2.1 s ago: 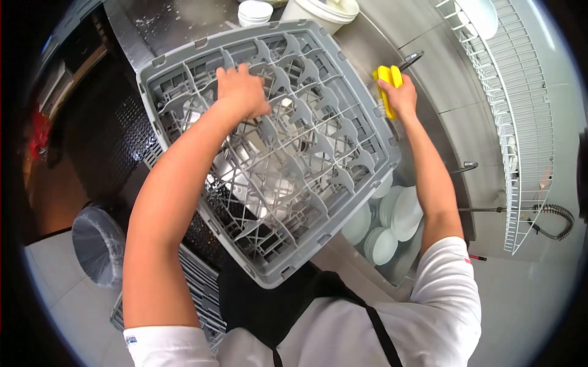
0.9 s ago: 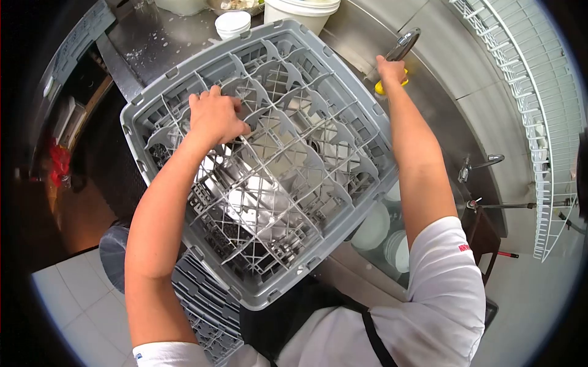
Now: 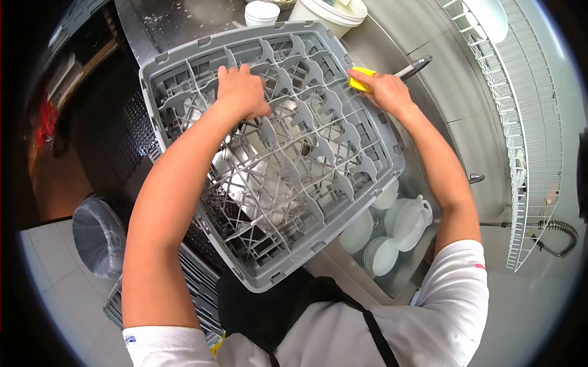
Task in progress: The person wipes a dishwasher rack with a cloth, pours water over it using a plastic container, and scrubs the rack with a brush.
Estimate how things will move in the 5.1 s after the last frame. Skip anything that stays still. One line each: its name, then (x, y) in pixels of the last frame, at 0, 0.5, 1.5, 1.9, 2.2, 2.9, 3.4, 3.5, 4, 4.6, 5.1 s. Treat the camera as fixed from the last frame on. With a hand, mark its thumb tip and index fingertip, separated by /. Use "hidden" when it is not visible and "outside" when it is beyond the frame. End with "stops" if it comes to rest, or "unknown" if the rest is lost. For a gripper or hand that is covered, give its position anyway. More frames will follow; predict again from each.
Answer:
gray plastic dishwasher rack: (273, 145) (272, 146) (274, 147) (273, 148) (273, 143) (279, 144) (278, 143) (278, 144) (276, 143) (283, 142) (279, 129)
yellow scrub brush: (366, 81) (374, 91) (364, 82) (366, 97) (363, 97) (373, 105) (370, 103) (369, 103) (368, 102) (356, 117) (356, 117)
left hand: (260, 113)/(254, 95) (255, 113)/(255, 97) (258, 108)/(253, 93) (260, 113)/(255, 93) (260, 110)/(252, 91) (267, 116)/(262, 92) (263, 113)/(263, 88) (265, 114)/(263, 89) (263, 112)/(261, 89) (279, 111)/(276, 88) (278, 112)/(275, 93)
right hand: (361, 94)/(349, 69) (368, 95)/(361, 84) (372, 99)/(363, 74) (376, 99)/(356, 87) (378, 101)/(356, 87) (371, 123)/(368, 93) (368, 121)/(372, 89) (368, 121)/(372, 88) (367, 122)/(375, 90) (404, 81)/(401, 81) (392, 68)/(387, 70)

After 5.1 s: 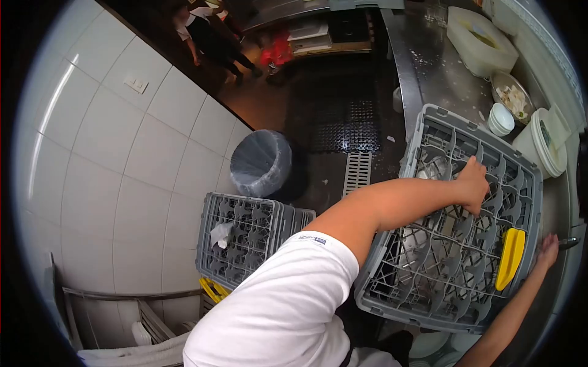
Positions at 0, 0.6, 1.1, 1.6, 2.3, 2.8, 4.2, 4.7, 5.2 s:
gray plastic dishwasher rack: (459, 223) (458, 223) (457, 224) (458, 234) (460, 237) (460, 235) (449, 245) (487, 270) (474, 276)
yellow scrub brush: (510, 259) (510, 259) (510, 259) (510, 259) (540, 239) (532, 247) (527, 264) (526, 294) (528, 295)
left hand: (469, 210)/(476, 193) (470, 210)/(479, 193) (471, 212)/(479, 193) (473, 208)/(481, 190) (472, 206)/(480, 190) (472, 206)/(481, 189) (475, 218)/(489, 200) (476, 189)/(490, 175) (480, 199)/(494, 186)
right hand: (556, 234)/(553, 233) (547, 227)/(556, 235) (544, 232)/(542, 232) (541, 232)/(545, 223) (527, 251)/(545, 244) (520, 254)/(534, 249) (520, 269)/(534, 266) (520, 282)/(524, 286) (532, 269)/(535, 271)

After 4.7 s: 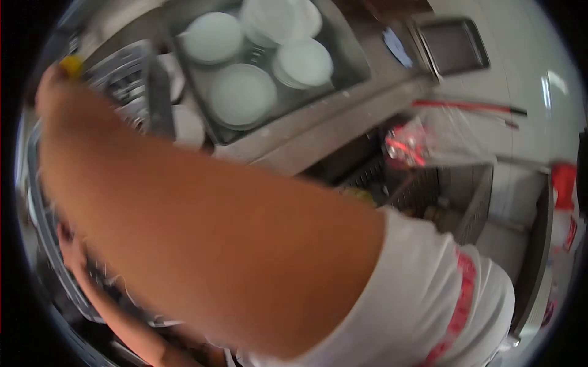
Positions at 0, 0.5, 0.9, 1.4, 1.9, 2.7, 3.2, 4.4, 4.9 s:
gray plastic dishwasher rack: (115, 101) (130, 108) (112, 197) (103, 209) (104, 208) (106, 209) (107, 205) (107, 209) (106, 212)
yellow scrub brush: (71, 66) (73, 57) (80, 83) (100, 71) (101, 77) (101, 71) (98, 74) (117, 47) (117, 50)
right hand: (72, 87)/(76, 70) (56, 92)/(58, 78) (82, 85)/(78, 72) (97, 74)/(91, 70) (92, 76)/(91, 74) (98, 72)/(90, 70) (99, 72)/(91, 68) (127, 51)/(120, 47) (124, 51)/(121, 48)

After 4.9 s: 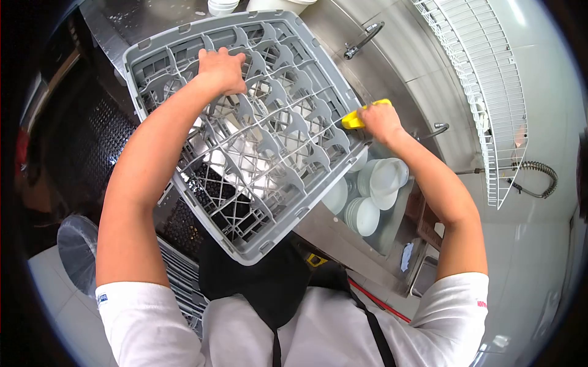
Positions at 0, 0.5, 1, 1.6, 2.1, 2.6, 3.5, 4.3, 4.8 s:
gray plastic dishwasher rack: (248, 128) (247, 128) (254, 129) (255, 129) (256, 129) (251, 128) (258, 129) stops
yellow scrub brush: (363, 116) (362, 117) (357, 102) (355, 93) (350, 97) (357, 102) (358, 107) (346, 86) (334, 73)
left hand: (233, 91)/(238, 63) (235, 91)/(237, 66) (238, 90)/(242, 67) (241, 91)/(245, 66) (242, 91)/(246, 65) (245, 93)/(244, 64) (248, 92)/(246, 60) (249, 93)/(252, 62) (249, 93)/(250, 62)
right hand: (370, 129)/(370, 124) (369, 133)/(370, 124) (368, 111)/(367, 97) (369, 110)/(366, 96) (365, 110)/(362, 100) (344, 118)/(343, 107) (334, 107)/(335, 109) (354, 88)/(353, 82) (338, 88)/(335, 78)

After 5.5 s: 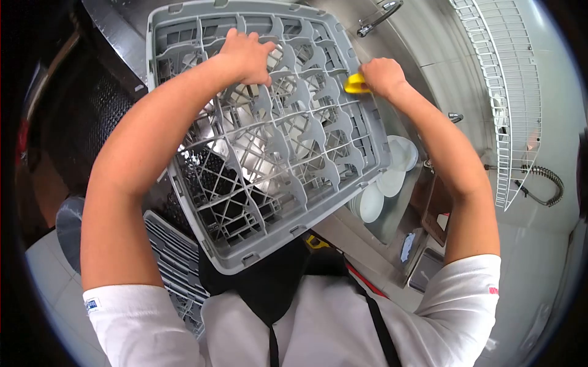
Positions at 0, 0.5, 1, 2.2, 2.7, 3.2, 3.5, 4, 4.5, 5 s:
yellow scrub brush: (361, 83) (369, 87) (373, 88) (358, 76) (355, 61) (350, 59) (351, 51) (354, 53) (366, 18) (339, 24)
right hand: (366, 87)/(371, 79) (367, 104)/(379, 84) (368, 102)/(376, 83) (367, 90)/(370, 78) (363, 71)/(364, 56) (363, 65)/(359, 49) (364, 65)/(360, 48) (369, 65)/(363, 50) (368, 30)/(373, 12) (348, 34)/(346, 21)

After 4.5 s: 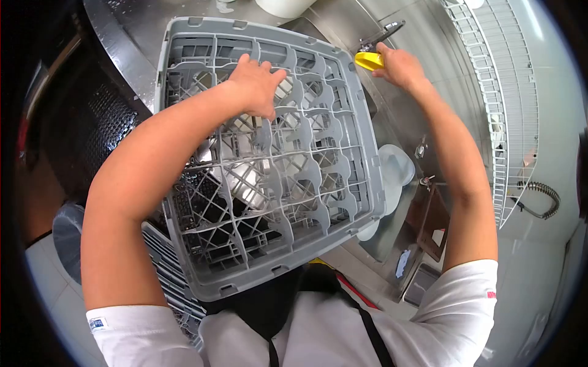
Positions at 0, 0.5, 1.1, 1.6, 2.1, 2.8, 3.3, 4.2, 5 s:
gray plastic dishwasher rack: (266, 153) (267, 150) (267, 147) (271, 149) (265, 141) (275, 140) (281, 139) (276, 142) (274, 142)
yellow scrub brush: (372, 61) (346, 65) (352, 69) (345, 61) (337, 70) (342, 62) (353, 62) (343, 68) (354, 93)
left hand: (265, 116)/(274, 78) (266, 117)/(274, 80) (268, 117)/(273, 77) (264, 113)/(269, 73) (262, 110)/(267, 73) (268, 111)/(273, 73) (269, 111)/(274, 78) (267, 109)/(268, 74) (268, 107)/(266, 70)
right hand: (373, 72)/(379, 54) (353, 75)/(352, 62) (362, 75)/(358, 63) (351, 71)/(349, 59) (348, 73)/(344, 64) (349, 68)/(350, 64) (351, 77)/(351, 68) (351, 81)/(350, 68) (361, 99)/(361, 89)

